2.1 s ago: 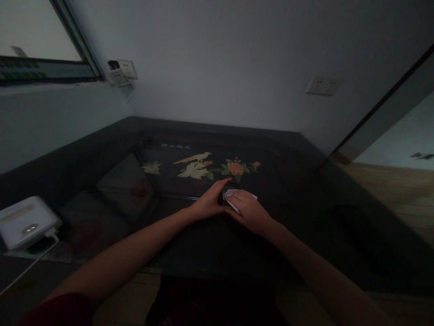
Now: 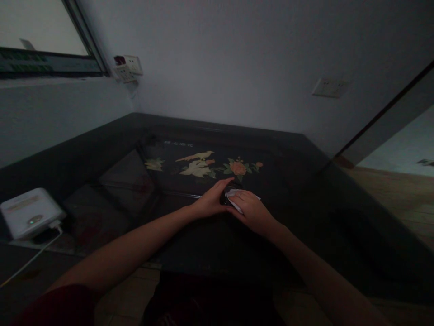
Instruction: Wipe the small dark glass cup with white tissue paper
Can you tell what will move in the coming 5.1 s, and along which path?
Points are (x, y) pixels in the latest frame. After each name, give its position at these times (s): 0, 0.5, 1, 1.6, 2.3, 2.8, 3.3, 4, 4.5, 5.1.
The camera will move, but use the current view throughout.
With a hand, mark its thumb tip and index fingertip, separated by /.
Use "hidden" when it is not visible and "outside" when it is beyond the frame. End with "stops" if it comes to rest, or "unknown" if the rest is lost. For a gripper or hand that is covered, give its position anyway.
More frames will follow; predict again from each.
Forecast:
white tissue paper: (237, 198) (237, 198) (237, 200) (235, 200) (258, 177) (252, 180) (242, 189) (226, 205) stops
left hand: (233, 211)/(235, 180) (234, 212)/(235, 179) (235, 211)/(235, 180) (234, 211)/(236, 180) (235, 210)/(235, 179) (236, 209)/(235, 177) (224, 182)/(230, 176) (219, 174)/(231, 178) stops
right hand: (228, 209)/(227, 202) (228, 209)/(227, 201) (229, 208)/(231, 204) (227, 211)/(227, 204) (262, 179)/(254, 178) (255, 184)/(247, 178) (236, 201)/(231, 189) (223, 211)/(218, 204) (223, 216)/(216, 202) (221, 217)/(217, 200)

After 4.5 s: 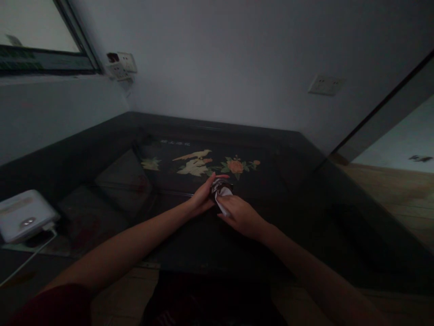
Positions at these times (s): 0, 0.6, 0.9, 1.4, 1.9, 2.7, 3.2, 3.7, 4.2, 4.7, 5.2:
right hand: (220, 214)/(213, 200) (218, 215)/(214, 199) (219, 215)/(214, 199) (222, 214)/(214, 200) (220, 217)/(213, 200) (222, 204)/(215, 196) (223, 211)/(215, 199) (222, 205)/(214, 203) (220, 212)/(214, 203) (224, 209)/(215, 203) (224, 210)/(213, 200)

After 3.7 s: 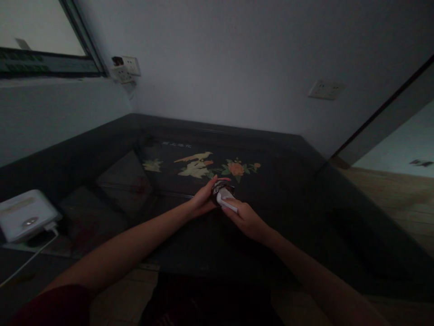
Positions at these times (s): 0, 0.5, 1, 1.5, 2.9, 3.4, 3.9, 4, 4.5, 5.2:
right hand: (223, 207)/(215, 205) (221, 214)/(215, 205) (224, 212)/(215, 206) (225, 213)/(213, 202) (229, 211)/(215, 203) (223, 210)/(216, 200) (226, 213)/(213, 203) (226, 213)/(213, 203) (224, 214)/(214, 203) (223, 216)/(216, 202)

